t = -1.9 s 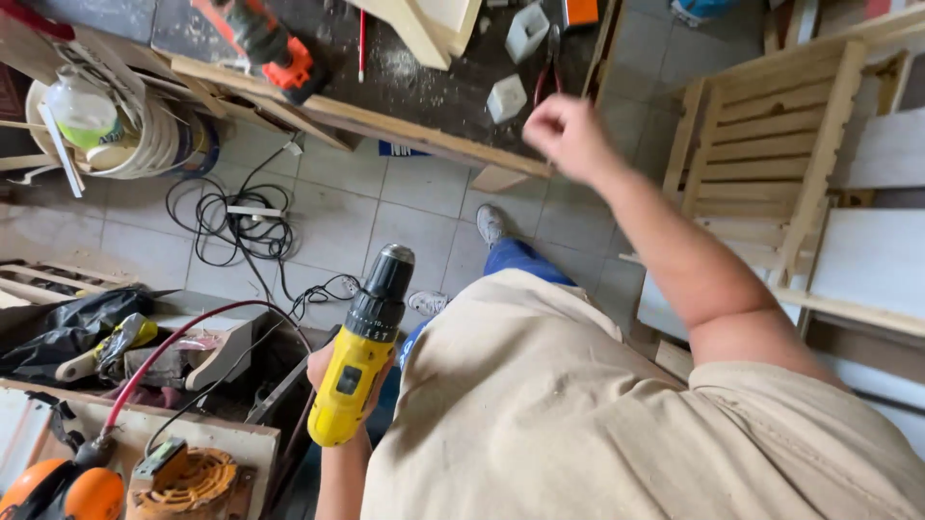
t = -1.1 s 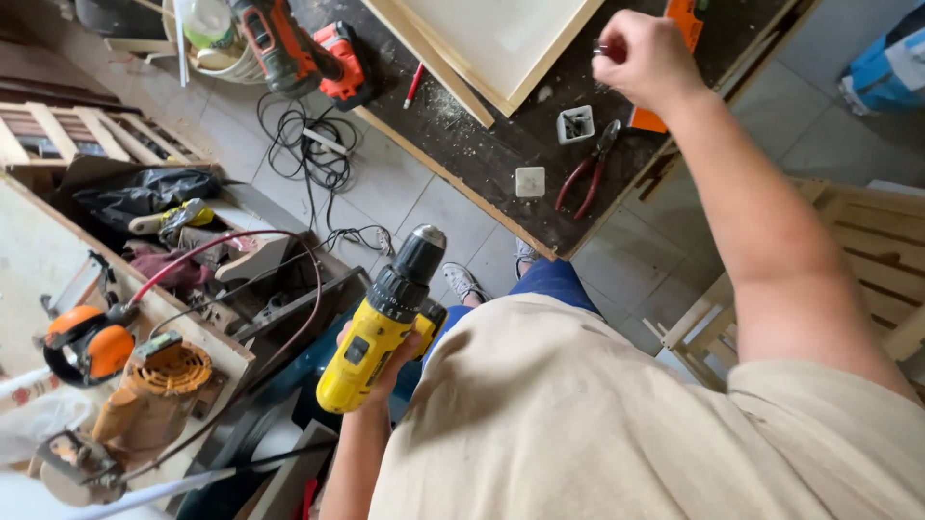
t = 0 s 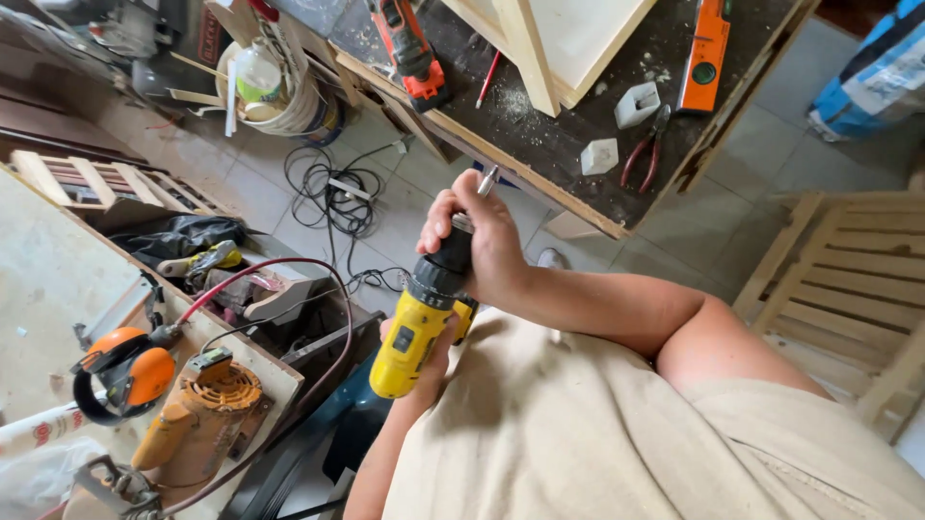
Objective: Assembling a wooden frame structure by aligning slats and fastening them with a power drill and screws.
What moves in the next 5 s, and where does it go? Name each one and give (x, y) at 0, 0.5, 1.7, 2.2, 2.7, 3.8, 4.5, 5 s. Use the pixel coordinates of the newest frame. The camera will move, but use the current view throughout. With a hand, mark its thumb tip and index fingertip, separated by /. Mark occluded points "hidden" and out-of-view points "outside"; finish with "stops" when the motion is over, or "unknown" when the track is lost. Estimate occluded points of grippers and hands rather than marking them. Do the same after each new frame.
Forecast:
yellow cordless drill: (419, 318) (395, 344) (403, 349) (389, 319) (425, 276) (441, 236) (466, 193) (468, 184)
metal screwdriver bit: (487, 183) (431, 239) (457, 225) (437, 218) (463, 185) (501, 149) (512, 110) (516, 103)
small dark screw: hidden hidden hidden hidden hidden (515, 129) (524, 91) (528, 81)
left hand: (449, 311)/(431, 308) (426, 329)/(410, 323) (411, 357)/(402, 334) (393, 337)/(395, 320) (419, 286)/(424, 274) (473, 236)/(463, 236) (488, 204)/(479, 197) (493, 194)/(483, 186)
right hand: (466, 174)/(460, 203) (383, 242)/(411, 265) (389, 259)/(402, 253) (465, 204)/(466, 203) (531, 124)/(525, 130) (526, 115)/(520, 112) (525, 90)/(518, 85) (529, 79)/(521, 78)

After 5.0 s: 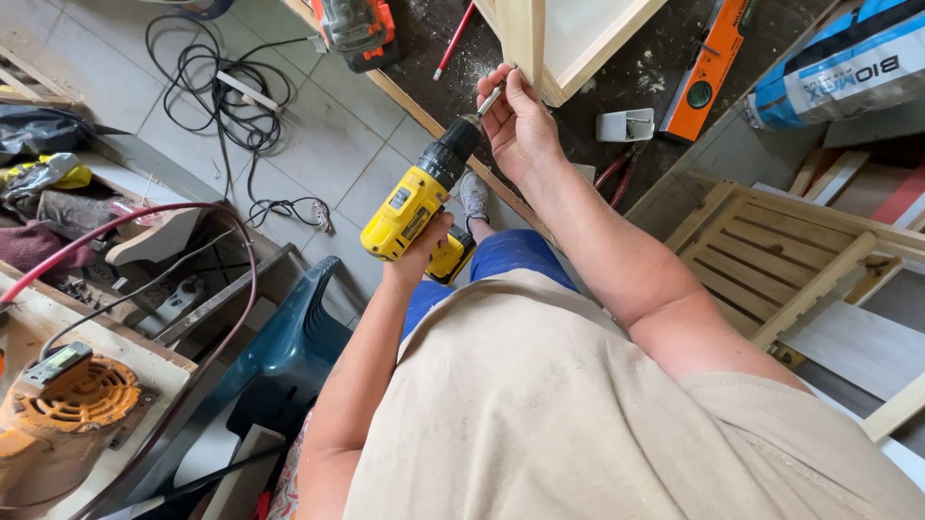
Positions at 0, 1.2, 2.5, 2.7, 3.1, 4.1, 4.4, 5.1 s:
yellow cordless drill: (418, 199) (415, 184) (413, 181) (413, 180) (418, 179) (408, 193) stops
metal screwdriver bit: (488, 103) (498, 91) (491, 92) (491, 93) (496, 92) (479, 114) (475, 116) (471, 122)
long wooden slat: (522, 40) (522, 40) outside outside outside outside outside outside
left hand: (447, 218)/(435, 202) (442, 201)/(440, 185) (440, 198)/(435, 177) (441, 199)/(436, 178) (446, 197)/(441, 178) (426, 209)/(449, 199) (425, 211)/(449, 200) (420, 215)/(446, 207)
right hand: (510, 73)/(500, 69) (552, 111)/(565, 74) (558, 112)/(539, 30) (568, 103)/(539, 45) (563, 106)/(540, 29) (570, 104)/(542, 24) (568, 106)/(543, 26) (567, 109)/(542, 32)

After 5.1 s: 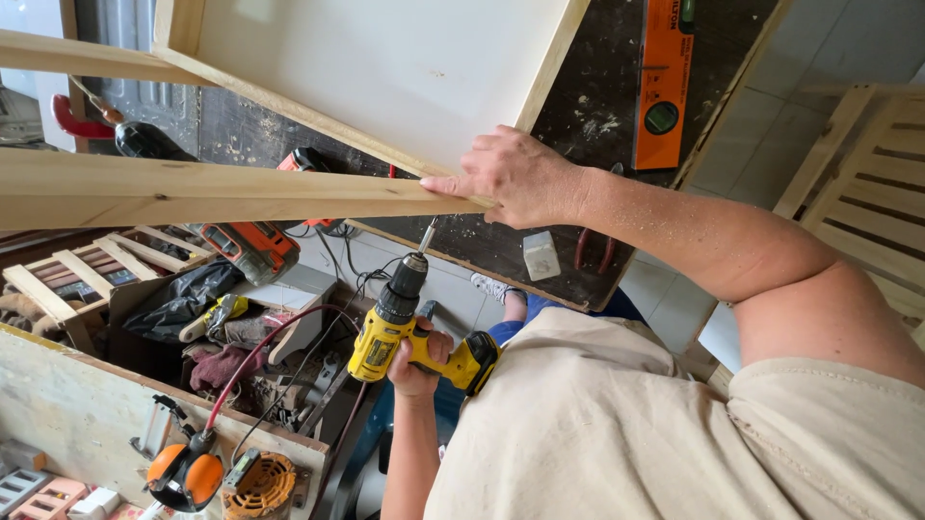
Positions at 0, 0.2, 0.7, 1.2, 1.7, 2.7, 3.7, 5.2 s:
yellow cordless drill: (387, 329) (381, 331) (389, 330) (409, 355) (417, 398) (377, 343) (381, 333) (376, 319)
metal screwdriver bit: (428, 237) (407, 243) (425, 233) (418, 242) (472, 276) (412, 243) (424, 234) (421, 230)
long wooden slat: (231, 192) (231, 199) (231, 171) (412, 188) (412, 188) (384, 166) (349, 170) (234, 191)
left hand: (404, 339)/(426, 322) (396, 341)/(422, 321) (408, 338)/(426, 318) (429, 369)/(419, 351) (436, 398)/(429, 387) (414, 347)/(411, 326) (419, 344)/(417, 323) (407, 337)/(415, 322)
right hand: (487, 219)/(421, 183) (488, 220)/(421, 193) (489, 209)/(433, 185) (468, 233)/(448, 207) (445, 355)/(398, 361) (453, 216)/(452, 192) (447, 214)/(457, 199) (450, 210)/(454, 203)

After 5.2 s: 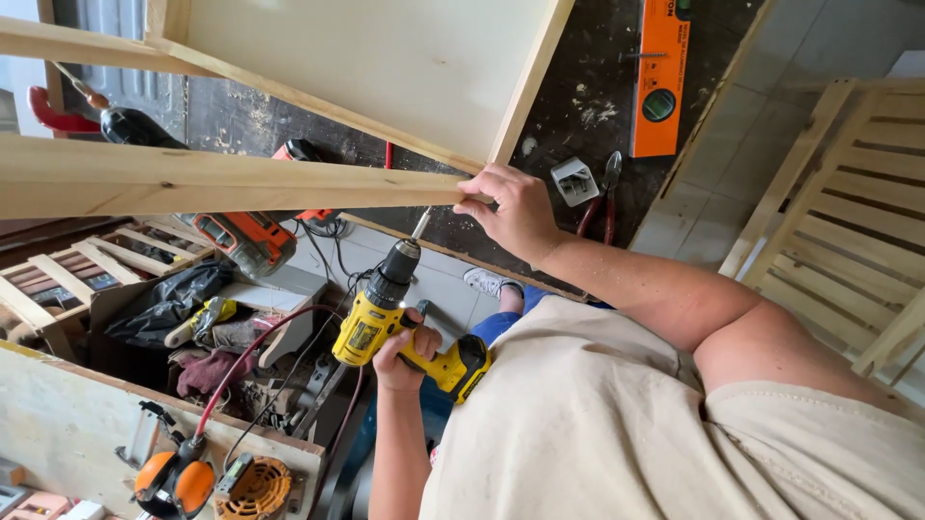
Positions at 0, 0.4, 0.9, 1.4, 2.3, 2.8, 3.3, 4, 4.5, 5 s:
wooden tray frame with white panel: (376, 61) (376, 61) (376, 61) (398, 70) (378, 67) (376, 65) (373, 64) (372, 52) stops
right hand: (452, 202)/(457, 194) (451, 202)/(456, 195) (451, 204)/(457, 195) (499, 153)/(497, 168) (496, 159)/(484, 173) (495, 158)/(485, 171) (493, 156)/(487, 170) (479, 200)/(483, 164) (478, 216)/(480, 166) (464, 189)/(468, 166)

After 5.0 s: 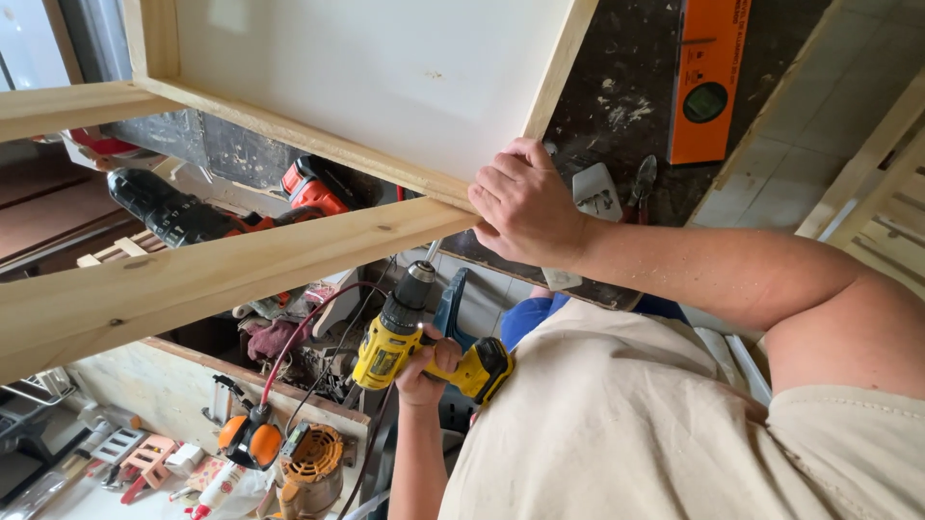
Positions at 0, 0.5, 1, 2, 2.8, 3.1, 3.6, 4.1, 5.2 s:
yellow cordless drill: (393, 335) (400, 331) (400, 329) (397, 328) (403, 322) (403, 316) (401, 314) (385, 321) (384, 331)
metal screwdriver bit: (432, 250) (437, 249) (442, 243) (442, 235) (445, 234) (445, 232) (439, 235) hidden (432, 245)
wooden tray frame with white panel: (361, 81) (362, 87) (389, 104) (414, 103) (405, 104) (386, 99) (365, 80) (365, 65) (370, 79)
left hand: (432, 350)/(437, 335) (435, 341)/(443, 328) (439, 338)/(443, 317) (435, 335)/(439, 326) (420, 324)/(448, 319) (421, 321)/(448, 315) (410, 326)/(442, 309) (400, 335)/(427, 314) (412, 350)/(422, 324)

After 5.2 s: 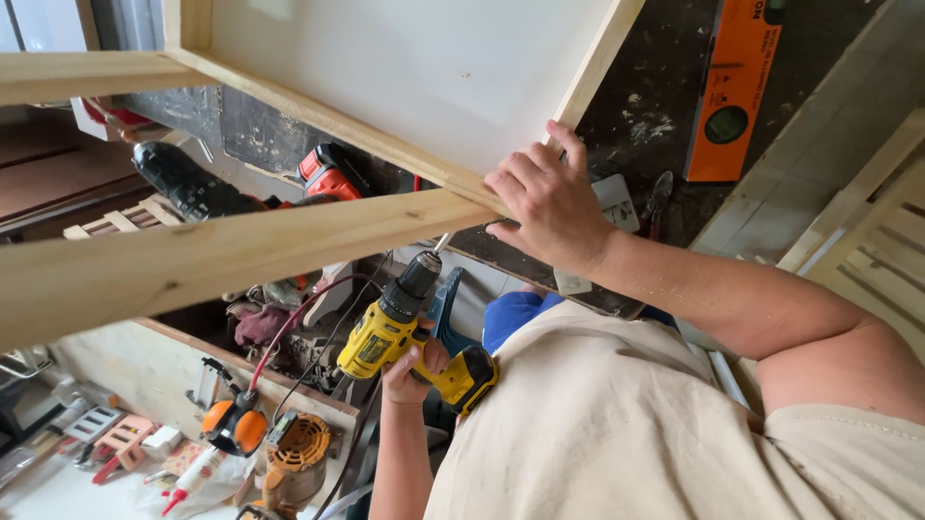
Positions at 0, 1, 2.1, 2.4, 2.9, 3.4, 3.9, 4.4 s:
yellow cordless drill: (389, 325) (402, 468) (829, 342) (865, 335) (840, 370) (675, 448) (442, 409) (415, 371)
metal screwdriver bit: (442, 243) (472, 416) outside outside outside (785, 323) (453, 330) (424, 313)
wooden tray frame with white panel: (405, 75) (454, 74) stops
left hand: (416, 346)/(427, 321) (437, 482)/(437, 469) (836, 362)/(809, 341) (873, 355)/(838, 325) (842, 396)/(810, 349) (715, 476)/(681, 423) (474, 417)/(479, 430) (446, 380)/(450, 405)
right hand: (492, 221)/(488, 185) (561, 394)/(566, 390) (815, 237)/(811, 224) (836, 212)/(834, 199) (866, 192)/(863, 162) (745, 223)/(737, 186) (500, 203)/(532, 183) (491, 191)/(536, 167)

